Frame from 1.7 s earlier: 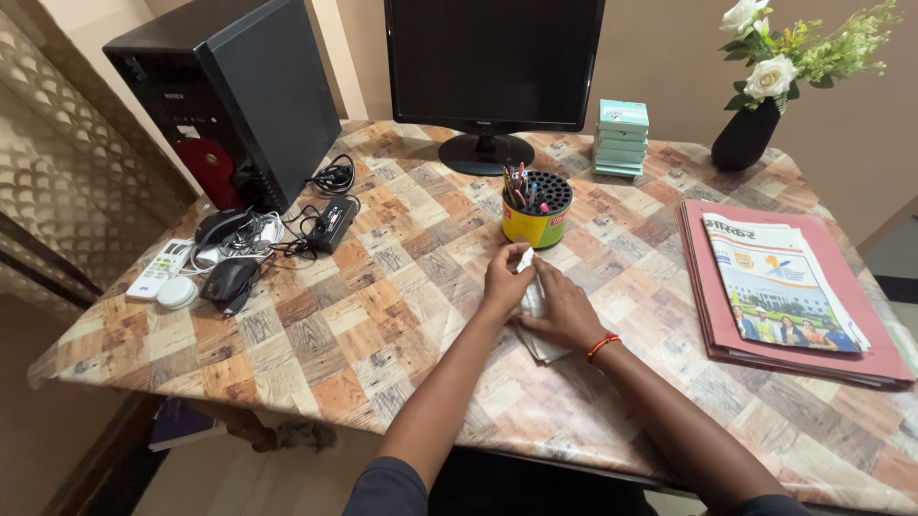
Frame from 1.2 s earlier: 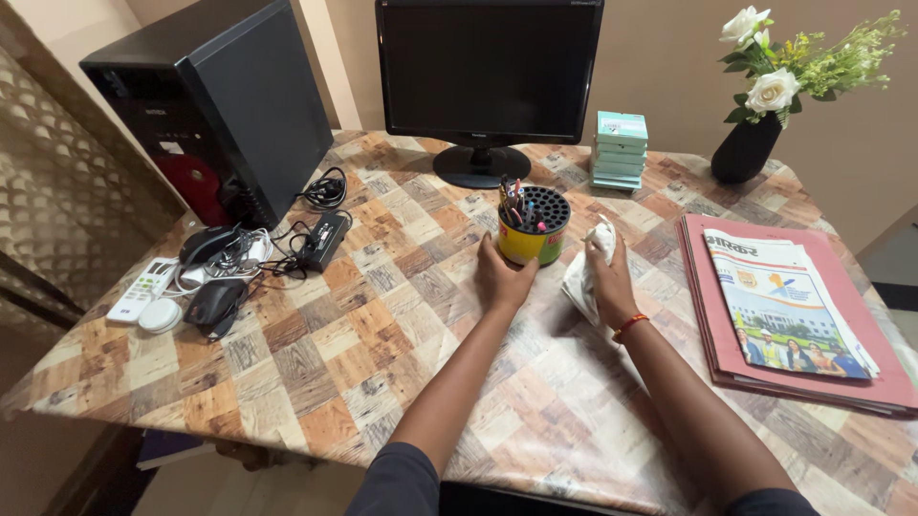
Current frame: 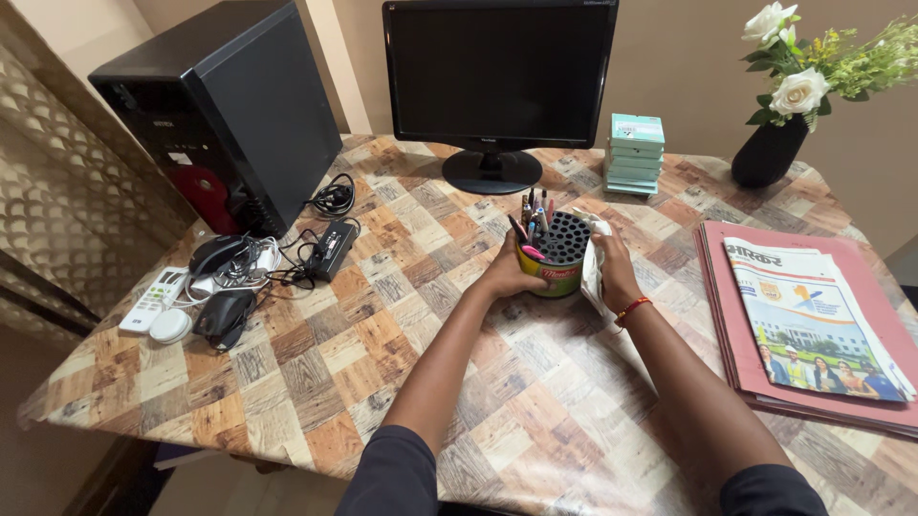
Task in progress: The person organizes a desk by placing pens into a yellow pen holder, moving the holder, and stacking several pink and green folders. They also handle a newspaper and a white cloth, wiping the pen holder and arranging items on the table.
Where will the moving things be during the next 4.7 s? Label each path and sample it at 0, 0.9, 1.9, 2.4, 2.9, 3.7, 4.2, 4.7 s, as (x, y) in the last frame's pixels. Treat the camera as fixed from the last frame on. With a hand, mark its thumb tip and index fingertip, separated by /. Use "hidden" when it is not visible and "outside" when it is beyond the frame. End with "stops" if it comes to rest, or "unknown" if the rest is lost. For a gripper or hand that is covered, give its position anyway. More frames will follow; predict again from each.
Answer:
white cloth: (592, 268) (582, 277) (586, 289) (597, 286) (588, 291) (597, 284) (600, 287) (604, 288)
left hand: (549, 286)/(518, 223) (556, 278)/(510, 223) (565, 284)/(510, 227) (557, 299)/(512, 225) (566, 291)/(498, 229) (556, 294)/(506, 228) (566, 291)/(502, 224) (551, 295)/(513, 222)
right hand: (598, 237)/(593, 219) (590, 246)/(594, 220) (590, 253)/(594, 227) (601, 247)/(589, 234) (597, 258)/(595, 233) (603, 245)/(590, 234) (611, 245)/(593, 250) (611, 240)/(596, 246)

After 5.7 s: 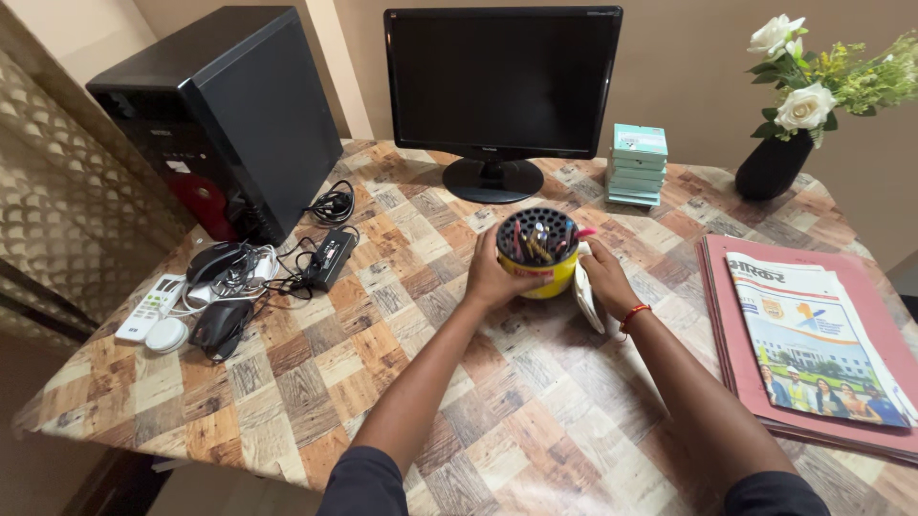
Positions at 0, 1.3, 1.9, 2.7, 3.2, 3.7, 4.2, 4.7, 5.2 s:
yellow pen holder with pens: (538, 254) (682, 192) (723, 179) (713, 177) stops
white cloth: (587, 291) (626, 296) stops
left hand: (551, 282)/(505, 222) (696, 215)/(646, 155) (726, 196)/(698, 141) (713, 188)/(686, 149) (709, 187)/(676, 150) (708, 190)/(674, 152) (715, 195)/(681, 158) (719, 211)/(695, 171) (725, 221)/(702, 181)
right hand: (582, 257)/(572, 240) (695, 221)/(728, 175) (731, 210)/(760, 169) (715, 201)/(745, 166) (713, 203)/(739, 169) (710, 203)/(735, 171) (715, 200)/(738, 168) (722, 211)/(745, 181) (718, 221)/(740, 188)

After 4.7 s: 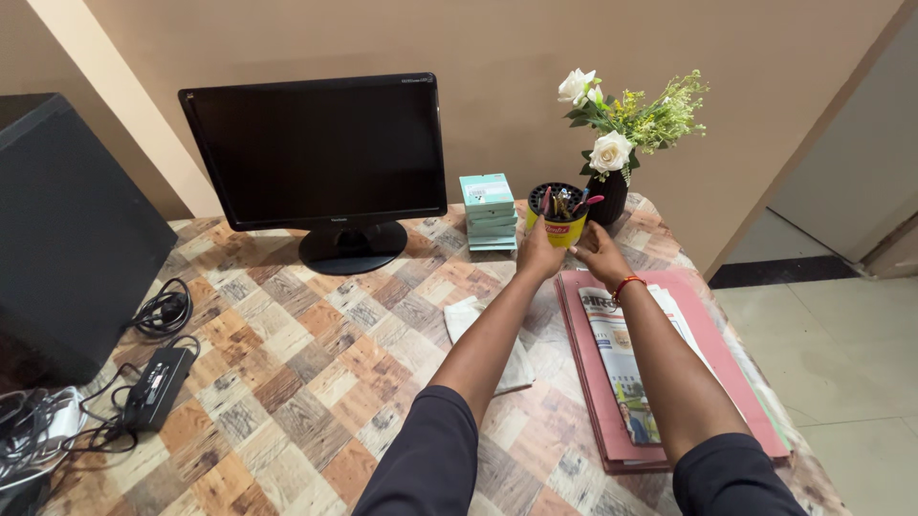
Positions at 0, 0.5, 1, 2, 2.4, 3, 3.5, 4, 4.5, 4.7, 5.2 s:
left hand: (566, 249)/(539, 213) (571, 261)/(545, 224) (537, 270)/(516, 240) (451, 321)/(437, 295) (410, 352)/(400, 331) (397, 378)/(389, 364) (381, 373)/(377, 364) (376, 392)/(369, 379) (382, 399)/(370, 382) (383, 401)/(372, 384) (389, 402)/(377, 384)
right hand: (569, 249)/(583, 217) (566, 261)/(578, 226) (551, 272)/(567, 238) (469, 312)/(473, 282) (441, 365)/(440, 351) (437, 387)/(434, 367) (412, 391)/(413, 372) (419, 389)/(422, 379) (419, 398)/(419, 369) (416, 405)/(415, 375) (412, 410)/(413, 379)

